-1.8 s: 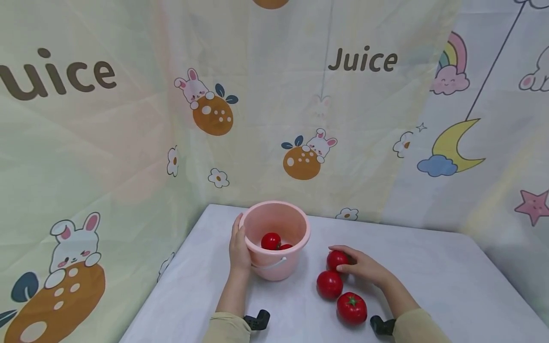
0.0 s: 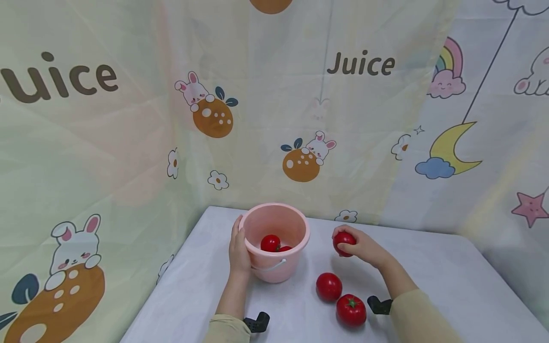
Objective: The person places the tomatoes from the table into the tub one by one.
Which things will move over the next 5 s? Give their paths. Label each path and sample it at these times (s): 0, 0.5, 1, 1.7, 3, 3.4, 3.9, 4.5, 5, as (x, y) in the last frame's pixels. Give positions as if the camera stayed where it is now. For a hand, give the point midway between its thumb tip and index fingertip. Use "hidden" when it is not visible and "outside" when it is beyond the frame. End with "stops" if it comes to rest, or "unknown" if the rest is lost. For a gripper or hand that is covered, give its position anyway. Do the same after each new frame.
smooth red tomato: (345, 243) (338, 223) (325, 211) (298, 201) (267, 216) (276, 241) stops
right hand: (336, 244) (330, 224) (317, 213) (290, 203) (260, 220) (260, 226) (265, 226) (293, 218) (323, 241)

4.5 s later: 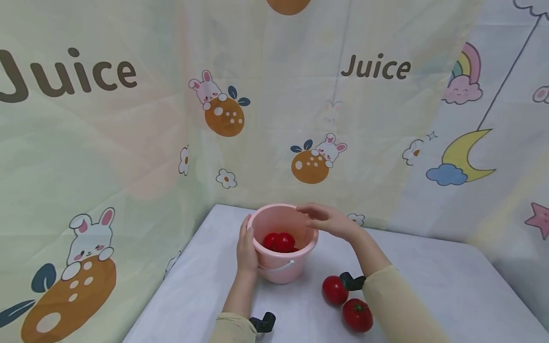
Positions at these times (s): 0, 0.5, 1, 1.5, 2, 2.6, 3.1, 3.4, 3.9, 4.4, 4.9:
red tomato with green stem: (357, 315) (357, 315) (357, 315) (360, 315) (361, 311) (365, 307) (366, 300) (366, 298) (366, 285) (362, 264) (358, 250)
right hand: (302, 219) (331, 243) (341, 277) (348, 292) (350, 297) (352, 295) (354, 295) (357, 296) (357, 284) (353, 265) (350, 251)

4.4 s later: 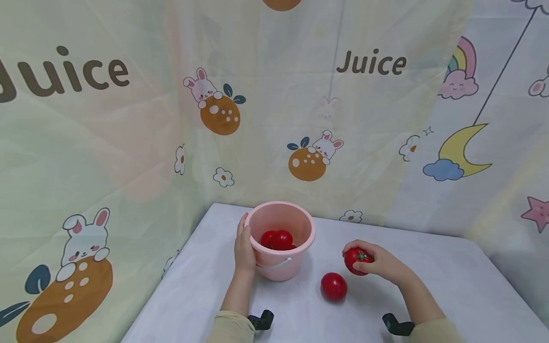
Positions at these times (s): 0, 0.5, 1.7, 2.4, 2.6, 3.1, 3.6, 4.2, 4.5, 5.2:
red tomato with green stem: (359, 260) (355, 246) (330, 213) (305, 205) (297, 205) (282, 209) (276, 220) (264, 240) stops
right hand: (351, 262) (347, 248) (322, 215) (296, 208) (289, 207) (274, 213) (268, 222) (263, 225) (264, 226) (283, 219)

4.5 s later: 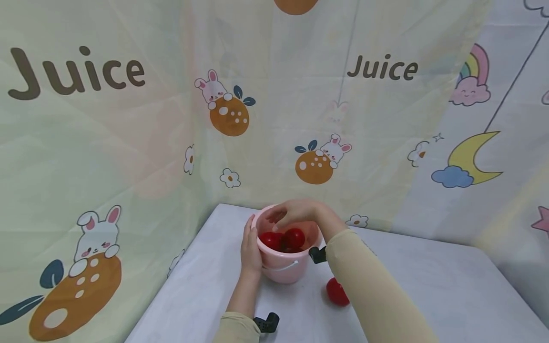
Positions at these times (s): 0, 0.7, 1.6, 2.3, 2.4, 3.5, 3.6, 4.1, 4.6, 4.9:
right hand: (272, 227) (290, 222) (333, 235) (345, 257) (343, 263) (339, 284) (339, 284) (338, 287) (337, 291) (338, 292)

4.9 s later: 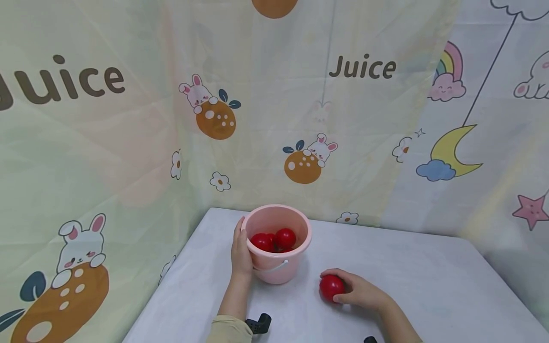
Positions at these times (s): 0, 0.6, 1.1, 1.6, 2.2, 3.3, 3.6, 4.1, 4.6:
smooth red tomato: (332, 288) (334, 285) (330, 278) (330, 266) (334, 250) (315, 218) (307, 215) (292, 212) (280, 211)
right hand: (329, 289) (330, 286) (327, 278) (327, 268) (331, 252) (312, 221) (303, 218) (288, 215) (276, 213)

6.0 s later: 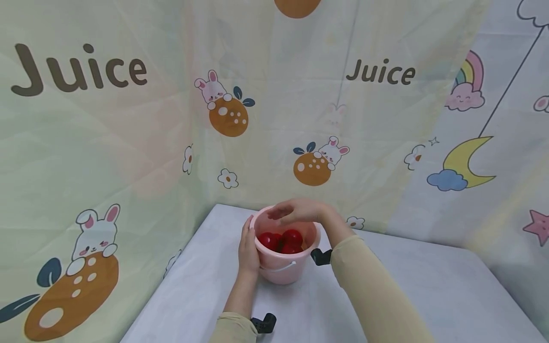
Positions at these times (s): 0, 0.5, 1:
right hand: (273, 222) (291, 220) (319, 230)

